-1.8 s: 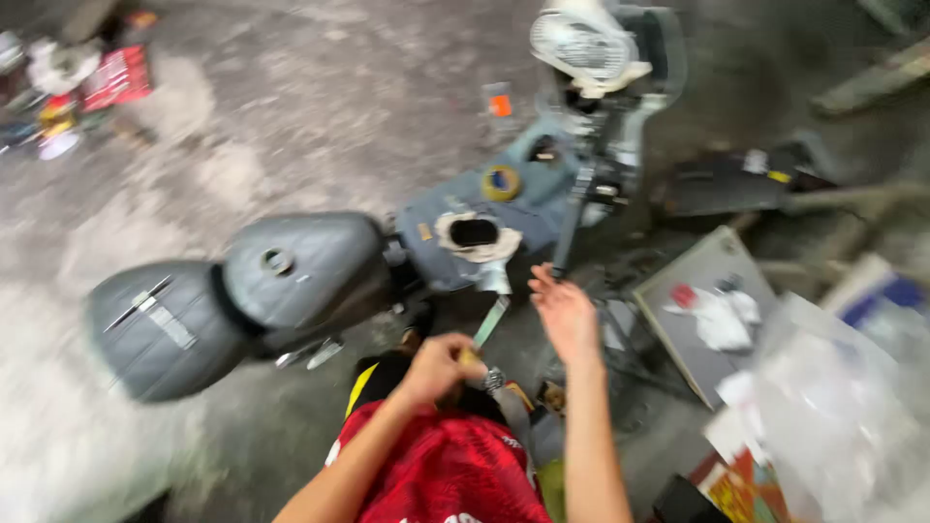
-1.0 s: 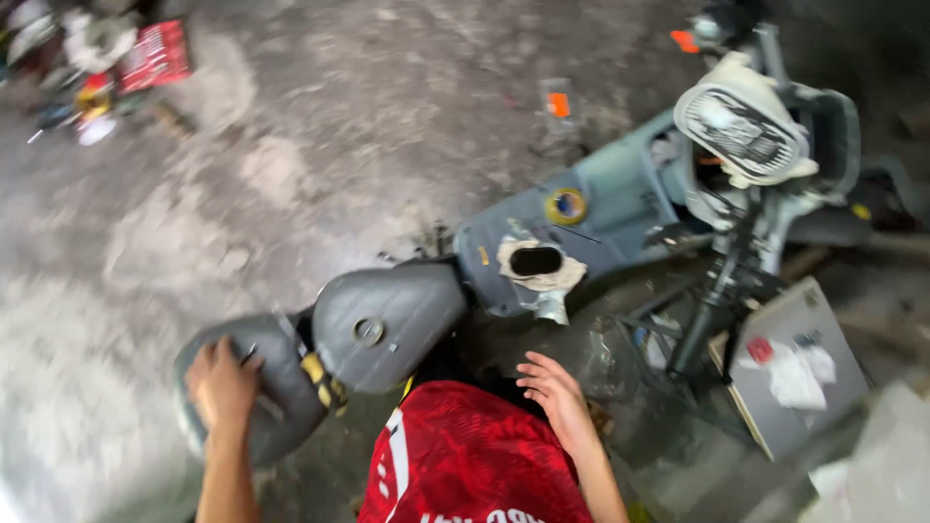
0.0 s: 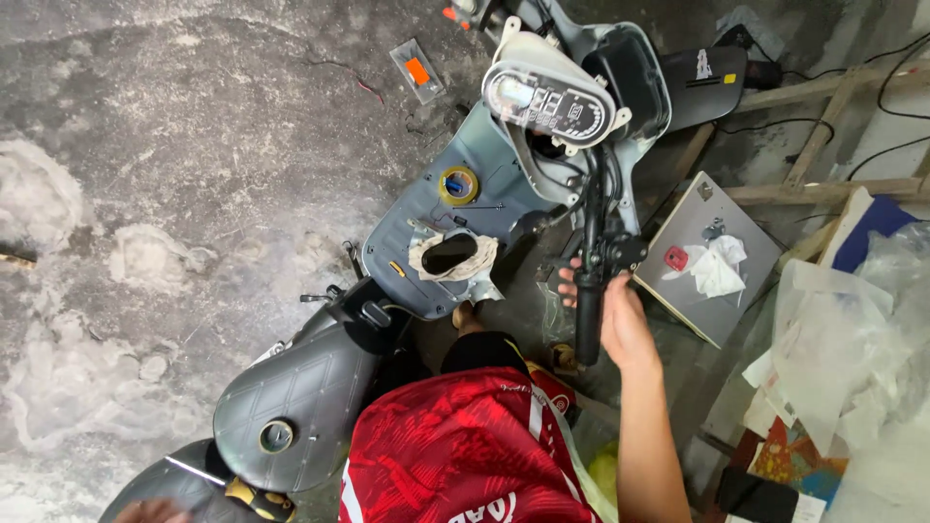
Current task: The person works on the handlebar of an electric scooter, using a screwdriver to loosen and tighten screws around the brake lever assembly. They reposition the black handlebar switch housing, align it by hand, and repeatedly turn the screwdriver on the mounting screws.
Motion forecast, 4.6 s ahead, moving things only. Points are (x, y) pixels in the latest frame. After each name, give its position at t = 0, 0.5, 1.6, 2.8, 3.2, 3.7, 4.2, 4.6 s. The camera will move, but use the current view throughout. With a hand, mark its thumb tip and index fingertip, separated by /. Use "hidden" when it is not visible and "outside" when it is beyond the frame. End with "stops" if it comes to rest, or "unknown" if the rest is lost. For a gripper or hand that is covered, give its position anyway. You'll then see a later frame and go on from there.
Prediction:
metal T-handle socket driver: (372, 361) (536, 254) stops
scooter handlebar with display: (567, 119) (546, 115) (549, 107) (545, 111) stops
black brake lever assembly: (622, 253) (606, 252) (606, 245) (601, 251) stops
right hand: (626, 269)/(575, 263) (597, 273)/(565, 272) (594, 268)/(559, 273) (591, 269)/(555, 276) stops

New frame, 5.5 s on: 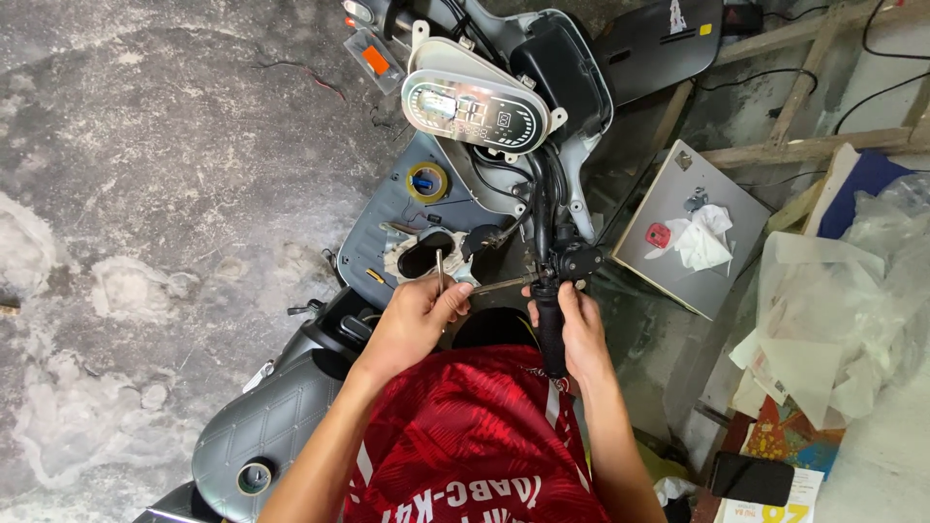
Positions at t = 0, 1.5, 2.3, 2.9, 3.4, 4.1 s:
scooter handlebar with display: (490, 123) (500, 96) (517, 127) (506, 130) (499, 125) (508, 123)
left hand: (467, 286)/(459, 307) (474, 269)/(479, 298) (477, 278)/(481, 304) (486, 304)/(493, 314) (474, 301)/(490, 289) (438, 318)/(448, 251)
right hand: (567, 280)/(530, 292) (546, 361)/(562, 346) (548, 367)/(564, 352) (543, 382)/(562, 360) stops

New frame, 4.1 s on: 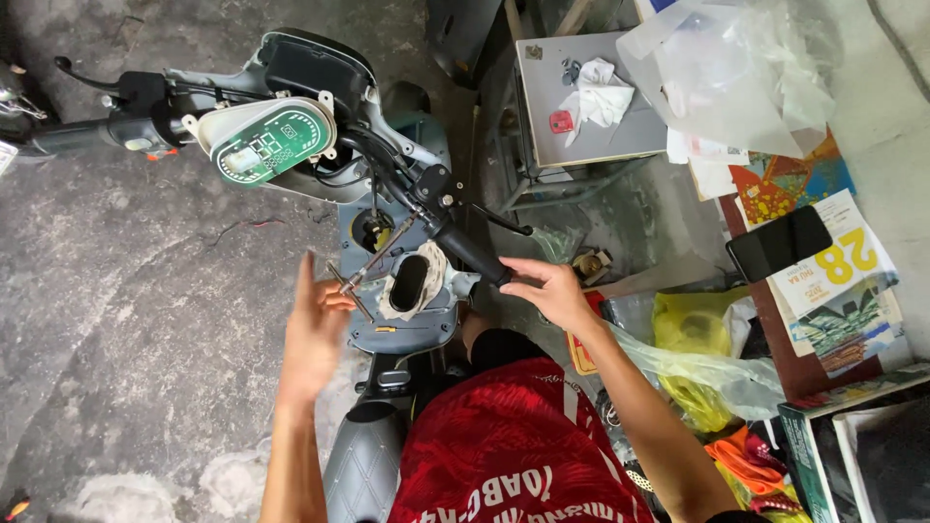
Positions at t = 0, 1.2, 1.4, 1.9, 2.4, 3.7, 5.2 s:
metal T-handle socket driver: (372, 263) (383, 260) (380, 263) (385, 254) (375, 261) (377, 261) (345, 326)
scooter handlebar with display: (291, 145) (297, 147) (294, 148) (292, 155) (293, 154) (285, 155) (283, 163)
left hand: (351, 306)/(322, 257) (376, 298)/(349, 284) (366, 310)/(341, 267) (358, 273)/(395, 253) (373, 278)/(383, 251) (374, 278)/(378, 250) (344, 336)/(350, 312)
right hand: (506, 289)/(504, 259) (506, 292)/(511, 254) (506, 293)/(509, 259) (503, 294)/(506, 262) (502, 295)/(504, 264) (496, 292)/(498, 266) (477, 281)/(479, 278)

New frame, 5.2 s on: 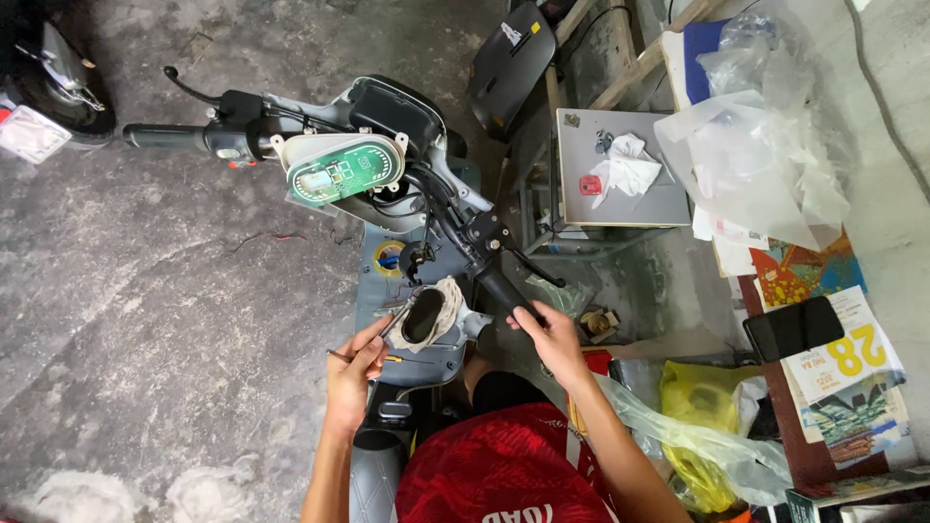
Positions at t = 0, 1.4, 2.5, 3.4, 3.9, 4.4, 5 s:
metal T-handle socket driver: (381, 334) (368, 382) (366, 387) (365, 385) (367, 381) (366, 388) (370, 390)
scooter handlebar with display: (357, 171) (358, 159) (375, 147) (376, 145) (375, 146) (373, 150) (365, 154)
black brake lever assembly: (490, 234) (492, 217) (520, 140) (521, 141) (518, 141) stops
left hand: (379, 343)/(388, 322) (356, 400)/(368, 376) (359, 400)/(367, 378) (358, 400)/(365, 379) (360, 399)/(368, 378) stops
right hand: (516, 313)/(514, 311) (482, 274)/(522, 236) (521, 176)/(541, 174) (532, 180)/(545, 166) (519, 201)/(538, 197) (526, 175)/(540, 171) (513, 197)/(533, 175)

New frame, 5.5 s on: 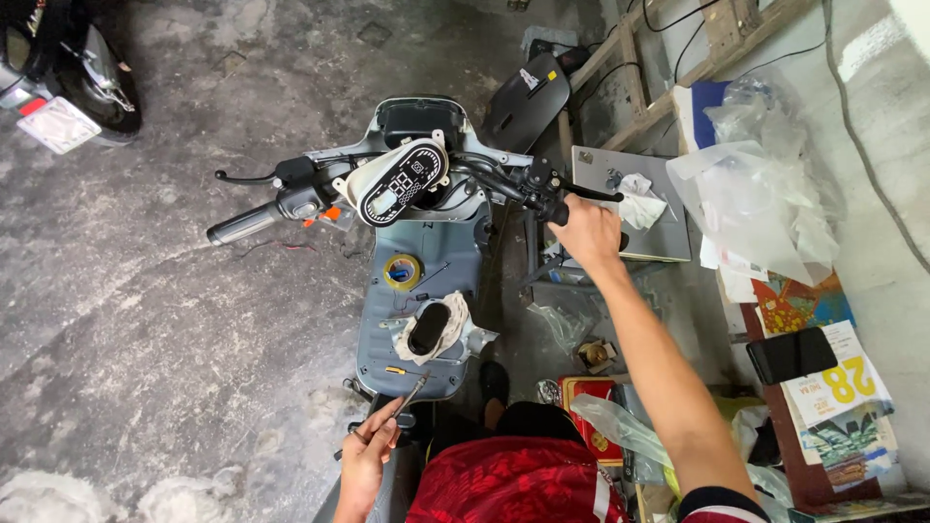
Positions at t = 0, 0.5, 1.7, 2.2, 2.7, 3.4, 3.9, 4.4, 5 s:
metal T-handle socket driver: (395, 413) (397, 420) (434, 397) (429, 397) (405, 420) (369, 454) (378, 461) (380, 470) (393, 414)
scooter handlebar with display: (407, 180) (404, 184) (405, 184) (409, 182) (431, 165) (434, 166) (428, 162) (424, 163) (417, 161)
black brake lever assembly: (542, 177) (542, 180) (540, 184) (545, 181) (564, 165) (566, 158) (558, 156) (558, 158) (547, 158)
left hand: (391, 423)/(398, 404) (394, 425)/(400, 405) (437, 402)/(442, 385) (430, 406)/(434, 386) (403, 438)/(404, 416) (365, 479)/(360, 456) (376, 484)/(370, 460) (378, 495)/(372, 471) (391, 432)/(388, 407)
right hand: (551, 224)/(566, 216) (541, 231)/(563, 211) (534, 226)/(561, 203) (535, 220)/(561, 195) (551, 202)/(582, 180) (556, 192)/(586, 172) (550, 190)/(577, 170) (549, 191)/(576, 169) (535, 197)/(569, 166)

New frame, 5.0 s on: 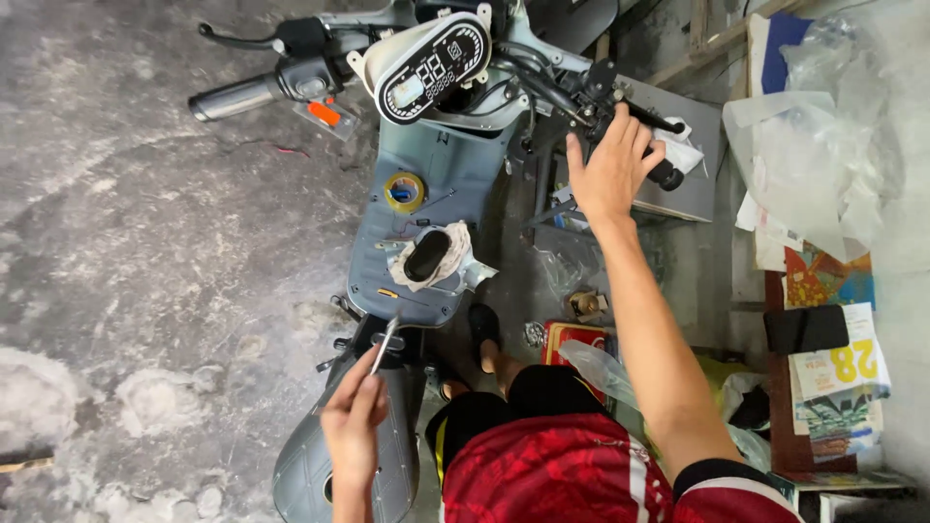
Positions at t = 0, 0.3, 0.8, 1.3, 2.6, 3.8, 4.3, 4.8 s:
metal T-handle socket driver: (378, 359) (477, 272) (531, 194) (530, 194) (525, 195) (528, 189) (528, 188) (538, 196)
scooter handlebar with display: (439, 65) (424, 67) (426, 87) stops
black brake lever assembly: (599, 87) (587, 89) (587, 107) stops
left hand: (375, 378)/(374, 350) (471, 295)/(475, 265) (529, 207)/(534, 184) (525, 203)/(532, 184) (522, 201)/(528, 182) (523, 199)/(529, 180) (519, 202)/(526, 183) (531, 214)/(535, 193)
right hand: (574, 135)/(624, 101) (566, 147)/(614, 91) (565, 157)/(610, 91) (566, 149)/(606, 91) stops

